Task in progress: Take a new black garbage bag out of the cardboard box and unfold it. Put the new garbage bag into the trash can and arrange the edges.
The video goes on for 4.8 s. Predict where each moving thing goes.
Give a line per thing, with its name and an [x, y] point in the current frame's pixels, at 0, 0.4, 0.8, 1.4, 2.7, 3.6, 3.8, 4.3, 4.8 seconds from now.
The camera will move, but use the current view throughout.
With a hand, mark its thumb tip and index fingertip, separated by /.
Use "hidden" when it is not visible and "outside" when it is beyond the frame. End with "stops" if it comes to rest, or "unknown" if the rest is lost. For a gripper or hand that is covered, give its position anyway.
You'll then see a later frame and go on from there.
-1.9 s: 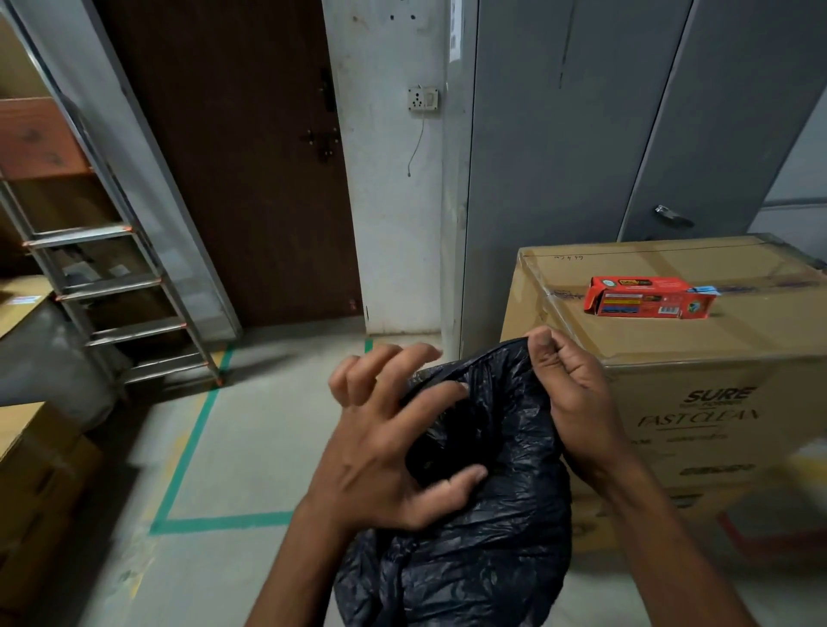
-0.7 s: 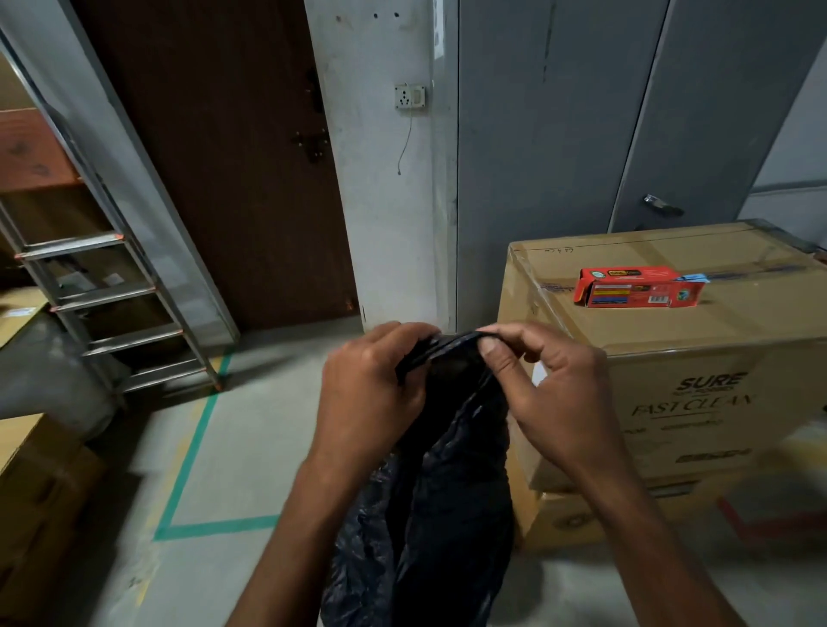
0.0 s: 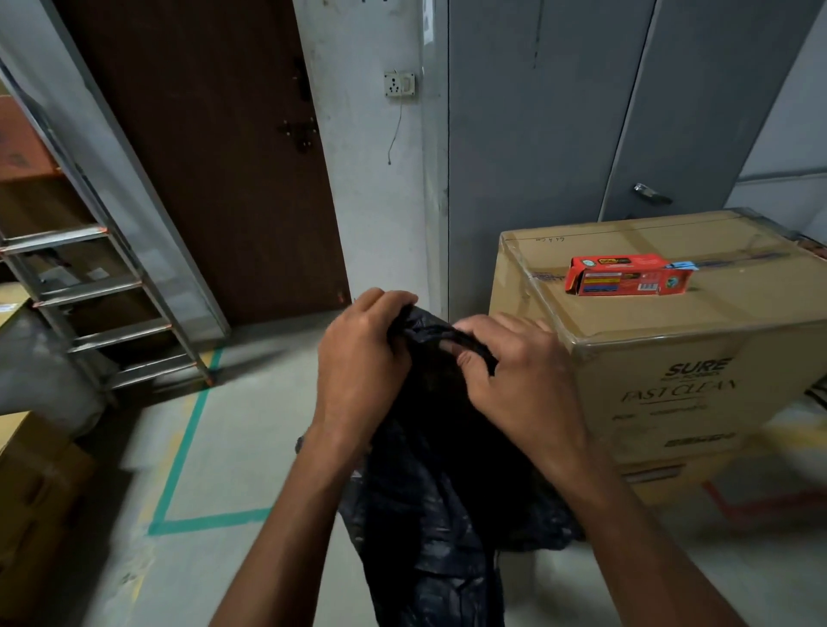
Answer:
black garbage bag: [433, 478] [446, 472] [439, 527] [419, 464] [443, 465] [444, 493] [443, 489] [419, 500] [449, 528]
left hand: [387, 339]/[413, 297] [315, 363]/[321, 329] [400, 376]/[424, 346] [300, 384]/[320, 357] [325, 391]/[326, 392] [304, 436]/[317, 423] [301, 431]/[313, 415] [333, 444]/[344, 432] [386, 421]/[392, 450]
right hand: [456, 346]/[455, 327] [557, 353]/[559, 359] [460, 382]/[445, 346] [532, 390]/[548, 365] [498, 390]/[502, 382] [539, 415]/[533, 417] [559, 420]/[544, 412] [510, 468]/[497, 467] [524, 460]/[516, 467]

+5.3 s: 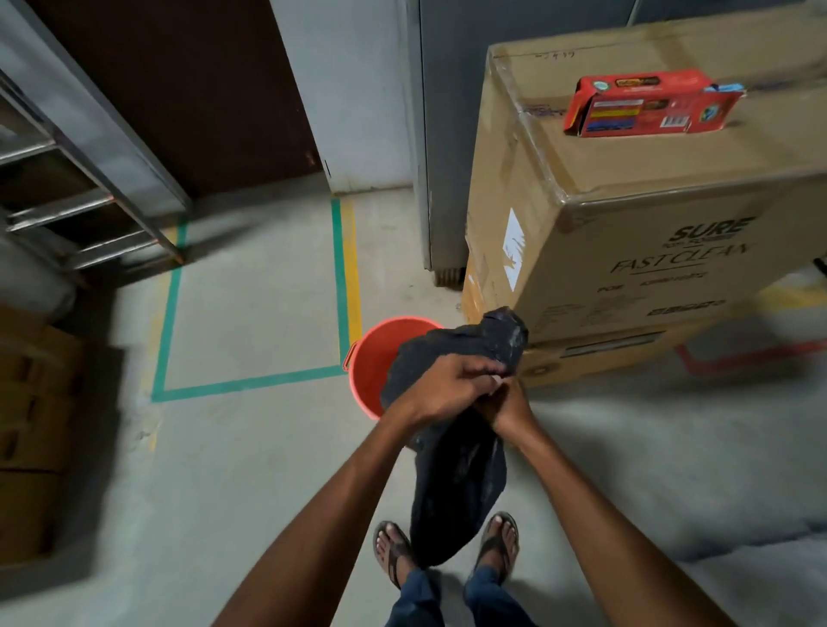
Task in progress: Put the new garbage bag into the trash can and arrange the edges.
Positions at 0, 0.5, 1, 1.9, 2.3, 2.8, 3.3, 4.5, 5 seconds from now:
black garbage bag: [457, 440] [475, 422] [471, 429] [476, 380] [448, 376] [448, 383] [452, 391] [394, 380] [393, 370]
left hand: [496, 382]/[507, 374] [453, 404]/[424, 329] [399, 390]/[407, 358] [394, 363]/[396, 342] [399, 383]/[404, 362] [404, 395]/[411, 378] [441, 395]/[436, 387] [352, 339]/[356, 343] [419, 403]/[406, 367]
right hand: [474, 389]/[468, 373] [506, 412]/[455, 408] [515, 452]/[448, 423] [441, 396]/[431, 372] [429, 398]/[412, 391] [417, 396]/[412, 392] [404, 409]/[396, 403] [413, 413]/[412, 399] [410, 379]/[417, 383]

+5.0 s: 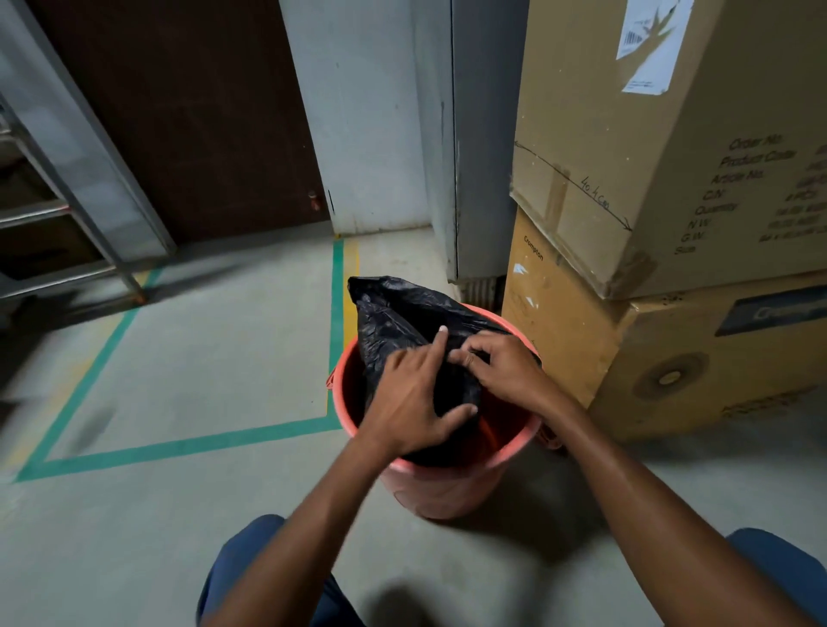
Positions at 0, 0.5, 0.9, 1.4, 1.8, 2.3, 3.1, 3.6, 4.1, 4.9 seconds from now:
black garbage bag: [416, 334] [435, 366] [451, 376] [431, 361] [410, 302] [420, 314] [420, 315] [422, 324] [391, 323] [391, 318]
red plastic trash can: [439, 424] [439, 424] [439, 424] [442, 440] [434, 414] [434, 415] [429, 417] [424, 426] [413, 434] [401, 420]
left hand: [472, 401]/[442, 327] [407, 390]/[434, 379] [455, 473]/[462, 441] [431, 441]/[428, 430] [395, 360]/[408, 338] [417, 368]/[406, 357] [381, 360]/[388, 342] [387, 385]/[397, 331] [426, 351]/[427, 325] [421, 355]/[392, 356]
right hand: [449, 350]/[462, 364] [507, 400]/[498, 383] [508, 459]/[490, 442] [499, 421]/[475, 414] [466, 346]/[449, 331] [480, 363]/[468, 354] [487, 360]/[470, 339] [470, 367]/[454, 352] [454, 381]/[444, 342] [463, 348]/[467, 353]

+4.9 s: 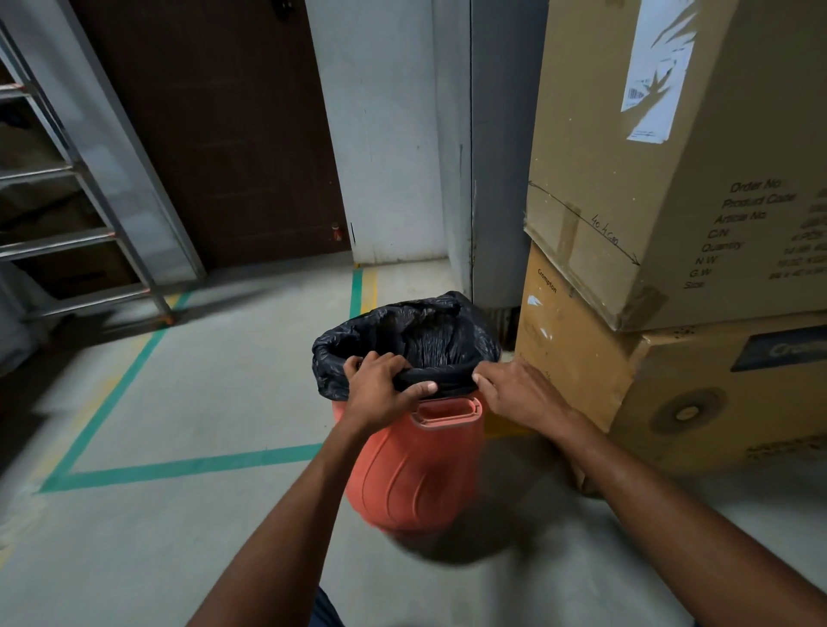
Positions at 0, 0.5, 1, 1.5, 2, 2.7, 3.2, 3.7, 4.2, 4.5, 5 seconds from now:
black garbage bag: [407, 344] [409, 348] [390, 344] [407, 351] [398, 360] [421, 362] [413, 362] [394, 360] [385, 363] [380, 364] [396, 373]
red plastic trash can: [413, 447] [406, 453] [406, 453] [399, 452] [392, 458] [414, 468] [414, 466] [409, 471] [399, 468] [391, 464] [386, 471]
left hand: [435, 380]/[407, 380] [412, 396]/[393, 376] [413, 355]/[426, 363] [428, 389]/[403, 383] [392, 399]/[389, 393] [422, 340]/[439, 364] [415, 376]/[408, 375] [423, 386]/[418, 387] [398, 378]/[405, 397] [378, 370]/[393, 378] [410, 397]/[389, 383]
right hand: [476, 375]/[480, 380] [469, 390]/[466, 378] [440, 393]/[444, 371] [460, 411]/[457, 403] [457, 412]/[455, 391] [460, 395]/[463, 396] [470, 390]/[484, 388] [449, 399]/[452, 374] [433, 372]/[406, 340] [429, 365]/[424, 365] [449, 405]/[457, 409]

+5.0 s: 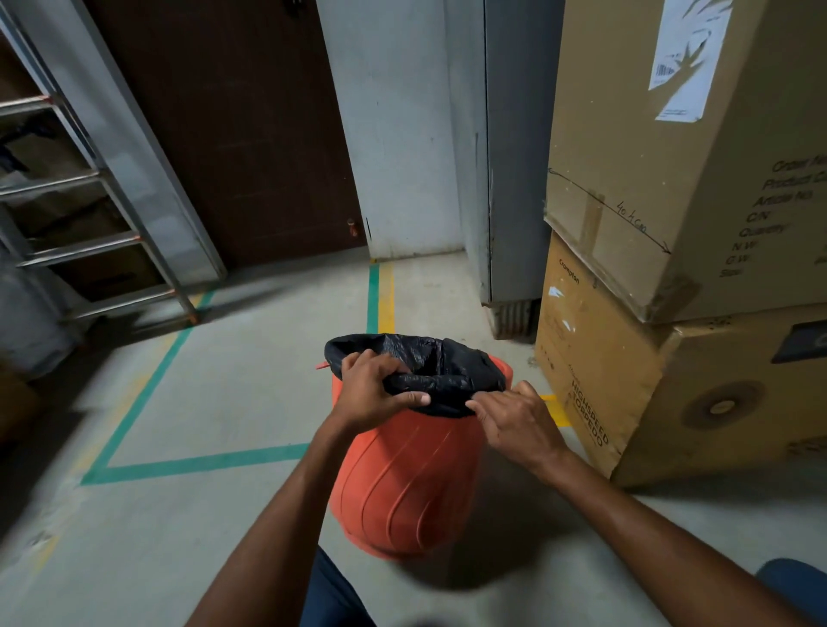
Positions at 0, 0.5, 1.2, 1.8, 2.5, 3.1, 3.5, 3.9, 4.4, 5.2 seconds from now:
black garbage bag: [416, 370] [418, 372] [416, 368] [424, 369] [424, 365] [445, 365] [440, 361] [423, 365] [398, 370] [419, 367]
red plastic trash can: [408, 468] [409, 474] [410, 469] [407, 469] [405, 473] [443, 468] [436, 465] [425, 471] [421, 483] [411, 471]
left hand: [431, 394]/[409, 380] [414, 409]/[412, 385] [392, 355]/[409, 377] [418, 382]/[390, 375] [434, 388]/[431, 375] [428, 379]/[426, 345] [433, 359]/[407, 374] [395, 381]/[384, 384] [443, 352]/[448, 353] [443, 389]/[402, 379]
right hand: [470, 401]/[479, 405] [484, 408]/[484, 403] [465, 379]/[451, 356] [471, 414]/[470, 414] [454, 396]/[446, 378] [455, 370]/[466, 347] [482, 388]/[476, 378] [477, 391]/[479, 368] [452, 388]/[445, 384] [474, 405]/[469, 388]

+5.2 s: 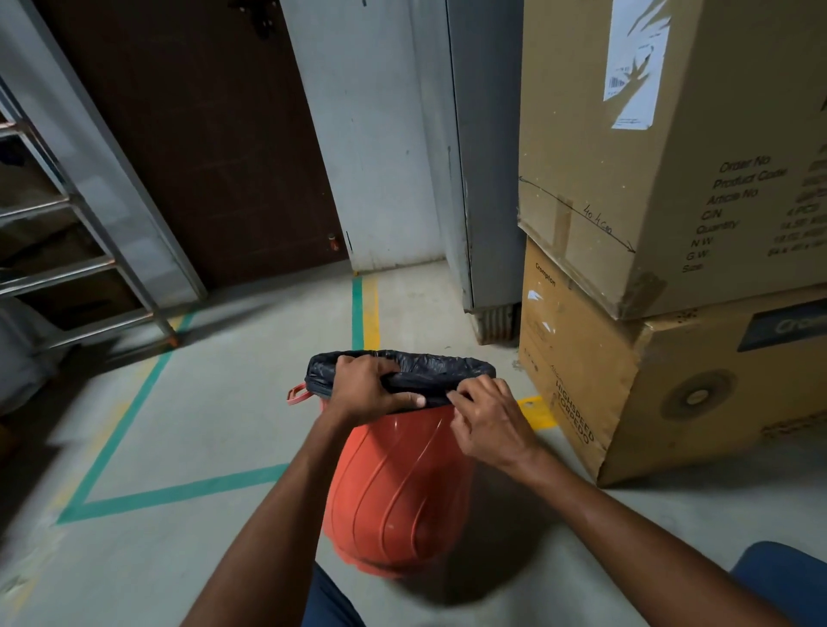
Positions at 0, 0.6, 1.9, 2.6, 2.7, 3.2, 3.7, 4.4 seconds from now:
black garbage bag: [403, 376] [391, 378] [386, 387] [343, 388] [329, 391] [296, 400] [307, 401] [398, 385]
red plastic trash can: [401, 481] [387, 481] [392, 491] [357, 483] [348, 486] [323, 499] [322, 510] [407, 488]
left hand: [427, 396]/[387, 390] [378, 400]/[372, 394] [393, 411]/[360, 403] [272, 432]/[271, 412] [255, 438]/[250, 422] [210, 447]/[219, 426] [199, 436]/[227, 408] [382, 413]/[384, 393]
right hand: [459, 411]/[453, 394] [476, 406]/[456, 384] [436, 415]/[431, 398] [462, 379]/[445, 364] [445, 383]/[426, 367] [351, 407]/[329, 379] [338, 412]/[325, 404] [499, 367]/[496, 351]

